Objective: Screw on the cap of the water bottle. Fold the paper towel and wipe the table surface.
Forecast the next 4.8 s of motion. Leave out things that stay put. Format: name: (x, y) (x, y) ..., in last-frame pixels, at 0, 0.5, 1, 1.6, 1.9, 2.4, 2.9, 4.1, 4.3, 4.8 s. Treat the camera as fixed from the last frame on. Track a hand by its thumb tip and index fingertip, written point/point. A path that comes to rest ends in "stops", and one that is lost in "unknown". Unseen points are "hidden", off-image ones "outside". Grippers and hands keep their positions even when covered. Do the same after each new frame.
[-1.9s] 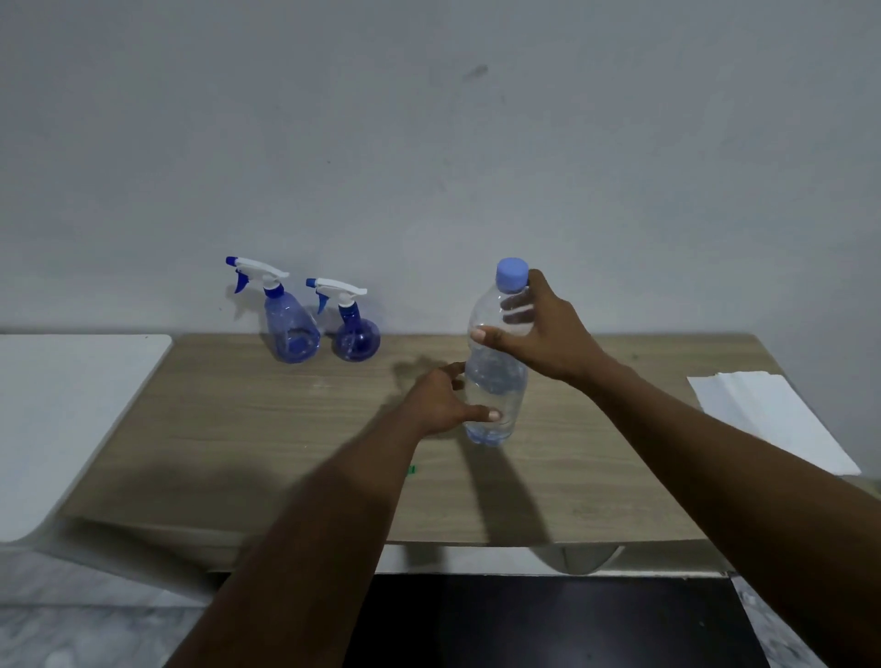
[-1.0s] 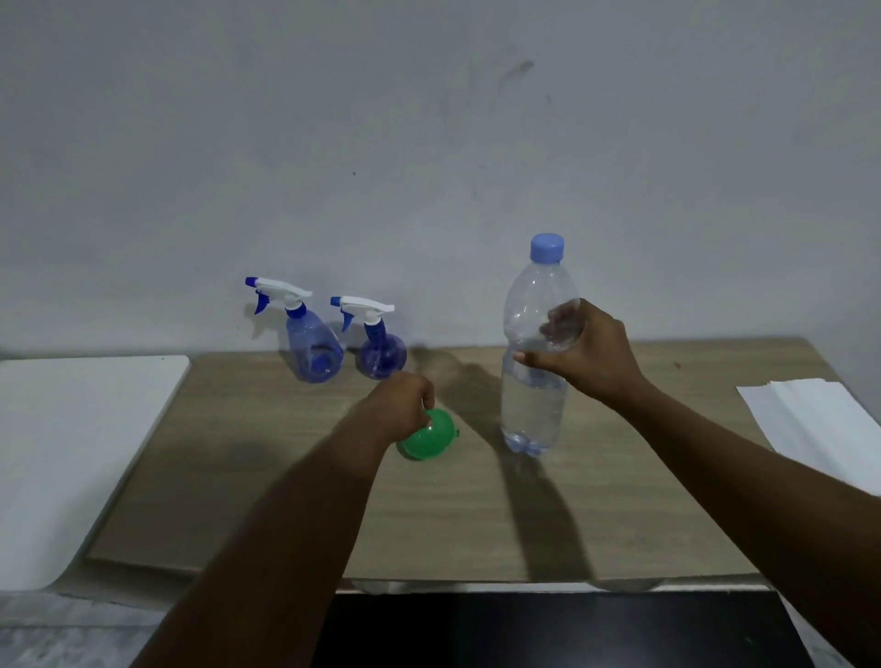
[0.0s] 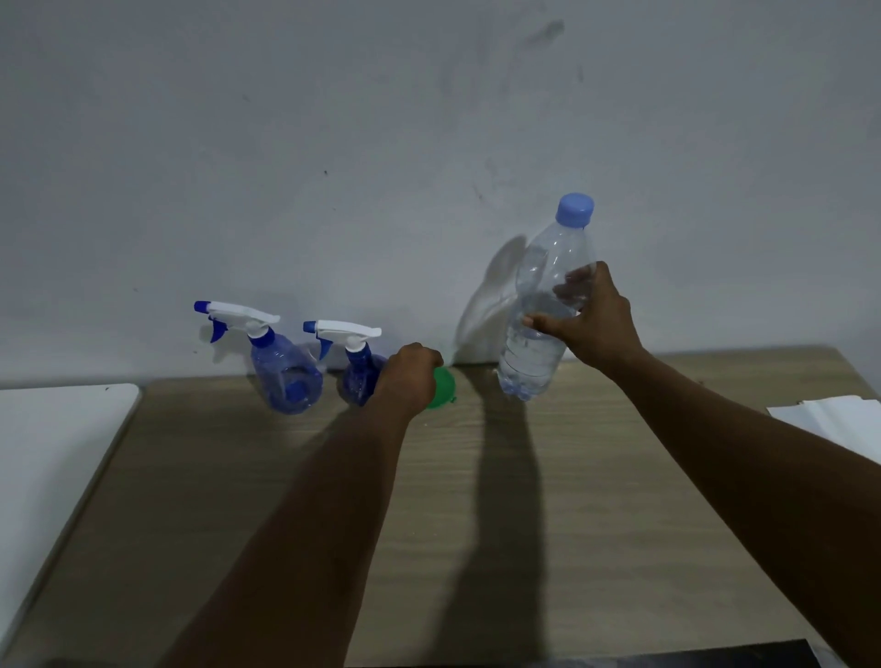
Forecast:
white paper towel sheet: (831, 426) (831, 426) (831, 426) (831, 426) (834, 455) (827, 452) (838, 453) (819, 451) stops
left hand: (425, 375)/(438, 361) (486, 400)/(487, 378) (706, 471)/(699, 453) outside/(834, 479) (860, 507)/(817, 481) (851, 491)/(819, 468) (860, 490)/(846, 460) (821, 480)/(824, 455) (826, 487)/(830, 467) (808, 483)/(807, 466)
right hand: (524, 321)/(567, 284) (591, 380)/(611, 365) (878, 500)/outside outside outside outside outside outside outside outside

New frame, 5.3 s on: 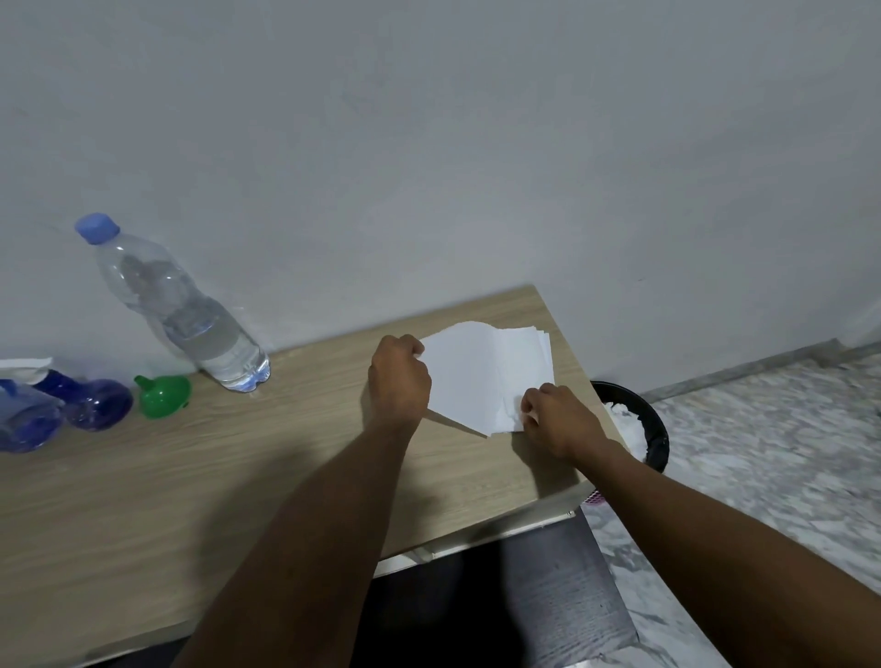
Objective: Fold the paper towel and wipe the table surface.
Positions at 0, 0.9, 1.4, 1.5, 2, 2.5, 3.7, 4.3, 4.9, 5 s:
white paper towel sheet: (465, 375) (411, 414) (418, 429) (428, 423) (438, 416) (398, 409) (145, 490) (89, 513) outside outside
left hand: (401, 369)/(421, 350) (388, 369)/(398, 340) (363, 409)/(390, 392) (374, 407)/(397, 399) (384, 407)/(406, 395) (323, 416)/(354, 402) (80, 485)/(85, 478) (9, 532)/(22, 526) outside outside
right hand: (528, 415)/(527, 410) (453, 384)/(451, 364) (460, 390)/(449, 389) (466, 388)/(454, 386) (474, 380)/(471, 372) (436, 382)/(433, 378) (199, 459)/(196, 462) (150, 470)/(146, 470) (36, 509)/(24, 508) (20, 502)/(4, 502)

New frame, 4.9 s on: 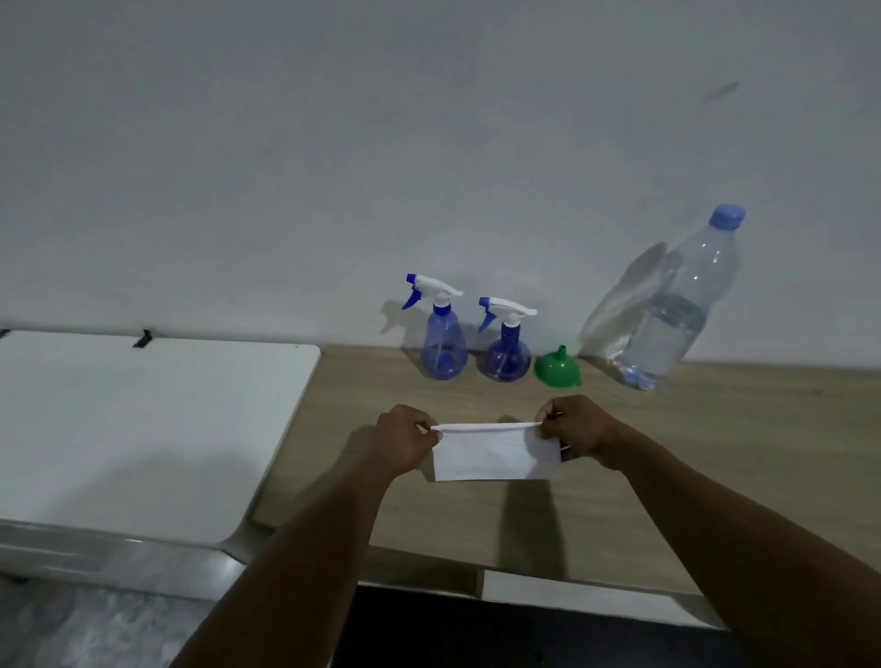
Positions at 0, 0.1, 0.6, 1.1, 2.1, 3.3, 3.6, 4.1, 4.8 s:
white paper towel sheet: (496, 450) (473, 437) (436, 405) (436, 415) (470, 396) (429, 445) (392, 507) (599, 520) (700, 537)
left hand: (437, 435)/(435, 436) (415, 428)/(417, 431) (390, 422)/(393, 395) (364, 446)/(361, 422) (372, 448)/(365, 420) (360, 467)/(365, 479) (359, 480)/(370, 491) (518, 526)/(522, 542) (511, 539)/(515, 560)
right hand: (544, 434)/(541, 430) (521, 423)/(518, 419) (479, 441)/(471, 429) (401, 446)/(405, 411) (450, 416)/(477, 386) (392, 473)/(435, 446) (397, 569)/(393, 502) (612, 594)/(604, 515) (631, 530)/(701, 543)

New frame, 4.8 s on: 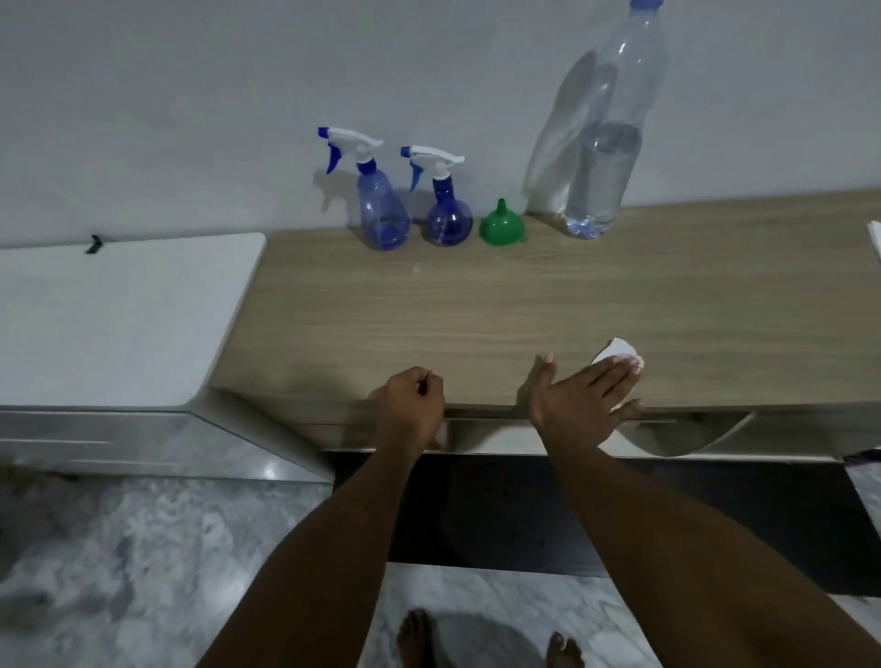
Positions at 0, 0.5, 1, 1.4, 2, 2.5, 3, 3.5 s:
white paper towel sheet: (617, 358) (415, 344) (331, 376) (424, 430) outside outside outside outside
left hand: (432, 372)/(439, 391) (278, 395)/(281, 421) (239, 397)/(246, 420) (307, 357)/(306, 379) (754, 326)/(741, 346) outside outside outside
right hand: (552, 358)/(620, 366) (365, 362)/(424, 349) (352, 413)/(336, 383) (398, 388)/(398, 380) outside outside outside outside

